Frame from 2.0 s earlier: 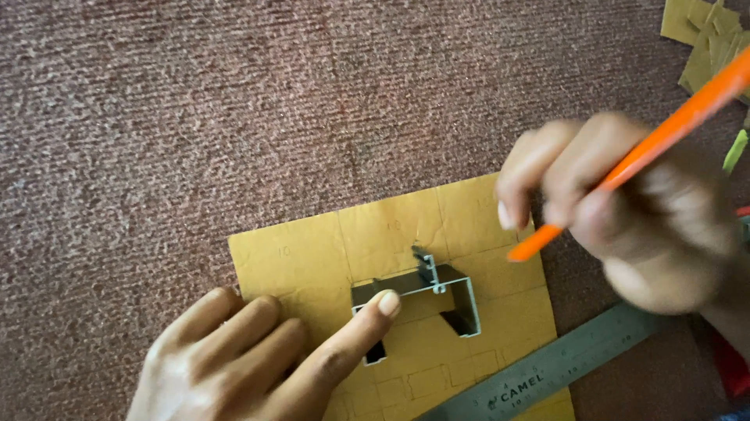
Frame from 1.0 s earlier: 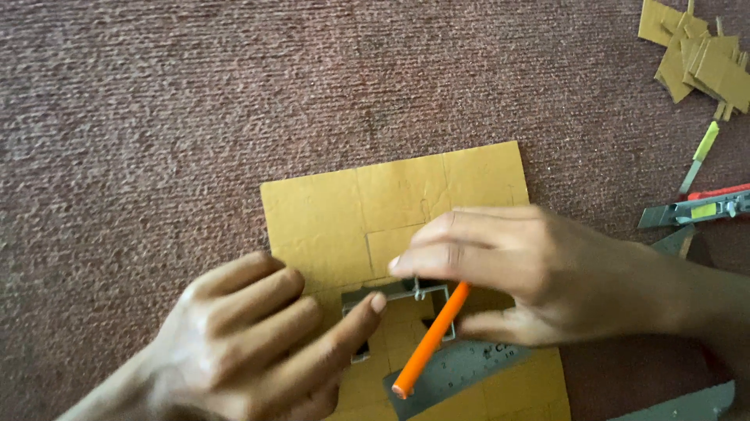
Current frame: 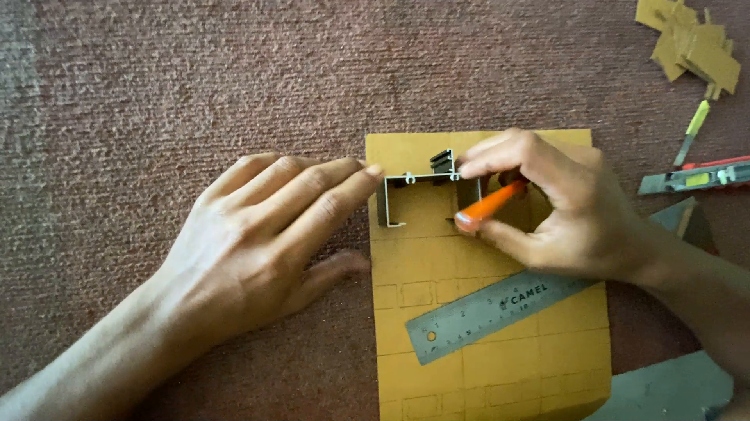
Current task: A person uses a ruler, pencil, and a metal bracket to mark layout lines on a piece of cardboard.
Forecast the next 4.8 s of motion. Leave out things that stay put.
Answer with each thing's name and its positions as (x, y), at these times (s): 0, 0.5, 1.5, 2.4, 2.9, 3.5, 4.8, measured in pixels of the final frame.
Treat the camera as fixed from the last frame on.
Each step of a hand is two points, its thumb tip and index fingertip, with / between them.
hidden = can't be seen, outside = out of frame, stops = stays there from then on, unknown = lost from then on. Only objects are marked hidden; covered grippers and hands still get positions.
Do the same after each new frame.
orange pencil: (502, 196) (505, 243) (494, 251) (569, 161) (535, 193) (515, 205) (538, 159)
left hand: (379, 258)/(374, 175) (348, 217)/(399, 186) (348, 212)/(406, 188) (352, 215)/(403, 186) (385, 249)/(407, 191) (384, 236)/(405, 198) (399, 225)/(405, 197)
right hand: (458, 226)/(469, 173) (453, 238)/(437, 183) (451, 237)/(433, 184) (537, 168)/(483, 136) (480, 200)/(469, 177) (465, 194)/(466, 187) (483, 171)/(472, 159)

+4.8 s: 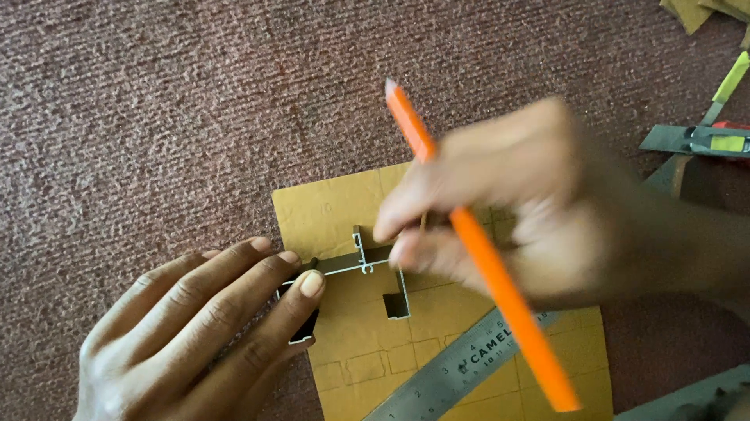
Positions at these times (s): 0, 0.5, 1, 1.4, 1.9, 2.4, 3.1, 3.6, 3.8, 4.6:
orange pencil: (469, 232) (452, 256) (456, 253) (458, 251) (454, 258) (455, 257) (498, 153) (477, 150) (471, 143) (486, 177)
black metal bracket: (346, 267) (346, 270) (334, 273) (329, 274) (334, 272) (334, 271) (348, 265) stops
left hand: (306, 327)/(316, 281) (312, 331)/(319, 288) (269, 349)/(306, 289) (264, 350)/(291, 290) (281, 352)/(306, 290) (286, 349)/(309, 284) (316, 336)/(320, 276) (317, 332)/(322, 277) (314, 348)/(322, 277) (313, 349)/(322, 276)
right hand: (392, 261)/(381, 237) (380, 279)/(390, 269) (380, 272)/(389, 261) (385, 263)/(400, 251) (379, 272)/(387, 262) (379, 278)/(381, 257) (403, 227)/(403, 223) (406, 216)/(413, 229) (406, 214)/(415, 226) (397, 244)/(393, 239)

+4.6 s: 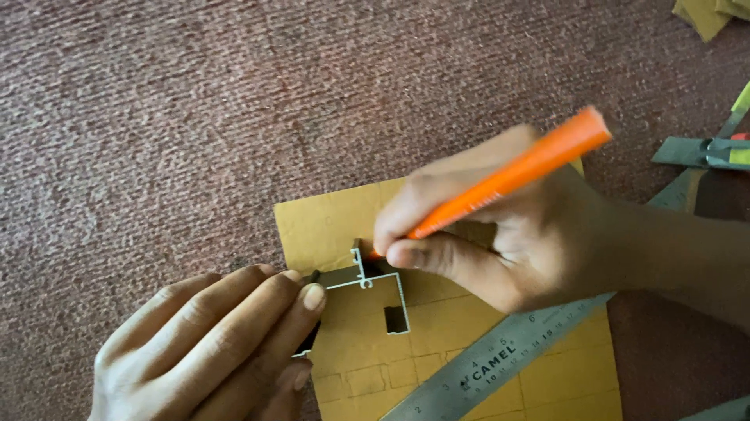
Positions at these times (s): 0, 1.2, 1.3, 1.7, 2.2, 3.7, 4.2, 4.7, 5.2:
orange pencil: (480, 196) (463, 111) (417, 97) (297, 147) (302, 152) (257, 169) (266, 157) (277, 117) (290, 119)
black metal bracket: (346, 280) (326, 284) (324, 285) (325, 284) (323, 284) (318, 285) (316, 286) (314, 288) (320, 286)
left hand: (305, 366)/(317, 292) (241, 342)/(308, 290) (252, 347)/(307, 290) (263, 354)/(305, 284) (270, 356)/(301, 288) (251, 361)/(296, 285) (266, 384)/(302, 288) (268, 404)/(300, 286) (259, 357)/(299, 286)
right hand: (388, 264)/(386, 258) (382, 183)/(384, 184) (365, 163)/(373, 169) (280, 240)/(313, 237) (262, 254)/(285, 252) (252, 248)/(297, 252) (257, 244)/(300, 244) (274, 209)/(310, 214) (273, 207)/(311, 215)

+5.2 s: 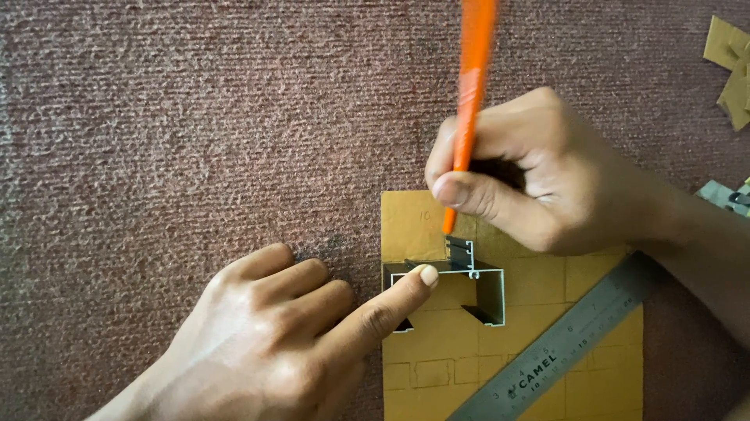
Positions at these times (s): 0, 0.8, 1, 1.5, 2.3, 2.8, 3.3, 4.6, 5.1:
orange pencil: (465, 117) (471, 131) (475, 145) (647, 199) (545, 224) (546, 189) (545, 190) (568, 185) (568, 185)
black metal bracket: (445, 269) (443, 270) (442, 270) (591, 185) (456, 237) (446, 230) stops
left hand: (374, 329)/(423, 266) (363, 317)/(422, 266) (371, 317)/(420, 271) (370, 324)/(412, 279) (412, 379)/(398, 296) (387, 322)/(414, 239) (389, 305)/(422, 237) (385, 293)/(425, 238) (385, 293)/(424, 240)
right hand: (431, 189)/(445, 205) (445, 200)/(452, 223) (482, 227)/(448, 237) (604, 230)/(625, 217) (483, 262)/(511, 213) (465, 232)/(470, 155) (458, 241)/(470, 175) (482, 236)/(475, 168) (483, 238)/(476, 173)

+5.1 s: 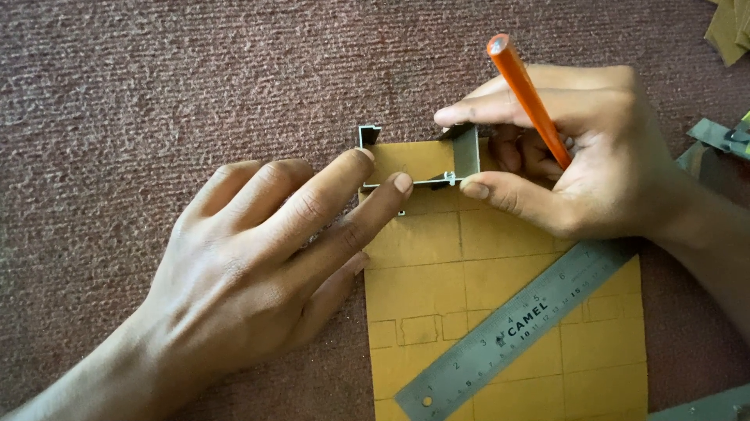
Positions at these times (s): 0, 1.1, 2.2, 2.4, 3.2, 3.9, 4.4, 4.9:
orange pencil: (541, 119) (639, 221) (546, 314) (519, 297) (612, 319) (548, 294) (656, 259) (542, 145)
left hand: (361, 246)/(397, 186) (353, 238)/(390, 184) (345, 246)/(392, 185) (348, 238)/(393, 183) (345, 240)/(393, 185) (346, 237)/(390, 185) (312, 232)/(391, 189) (308, 228)/(387, 191)
right hand: (460, 185)/(449, 119) (557, 215)/(535, 204) (484, 271)/(462, 271) (469, 270)/(440, 251) (537, 274)/(512, 248) (490, 258)/(481, 240) (616, 258)/(587, 237) (480, 161)/(459, 147)

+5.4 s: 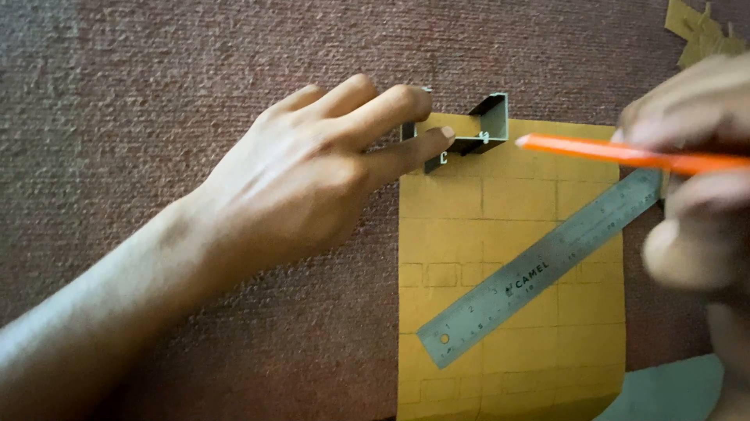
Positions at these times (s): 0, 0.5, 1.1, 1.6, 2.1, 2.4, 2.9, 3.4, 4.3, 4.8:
orange pencil: (639, 157) (416, 210) (430, 218) (415, 231) (416, 235) (424, 218) (445, 212) (586, 150) (584, 108) (661, 98)
black metal bracket: (459, 140) (403, 121) (443, 127) (443, 126) (451, 133) (445, 132) (448, 129) (454, 142) (466, 144) (548, 112)
left hand: (378, 155)/(439, 136) (395, 182)/(395, 166) (337, 155)/(438, 147) (363, 157)/(412, 158) (341, 162)/(435, 137) (342, 154)/(437, 141) (349, 151)/(448, 130) (358, 147)/(452, 129) (373, 166)/(449, 136) (389, 180)/(455, 121)
right hand: (729, 199)/(631, 145) (377, 203)/(438, 184) (383, 201)/(410, 186) (368, 214)/(390, 194) (372, 226)/(436, 218) (382, 212)/(404, 191) (393, 207)/(422, 195) (591, 183)/(525, 157) (521, 149)/(516, 117) (582, 117)/(596, 63)

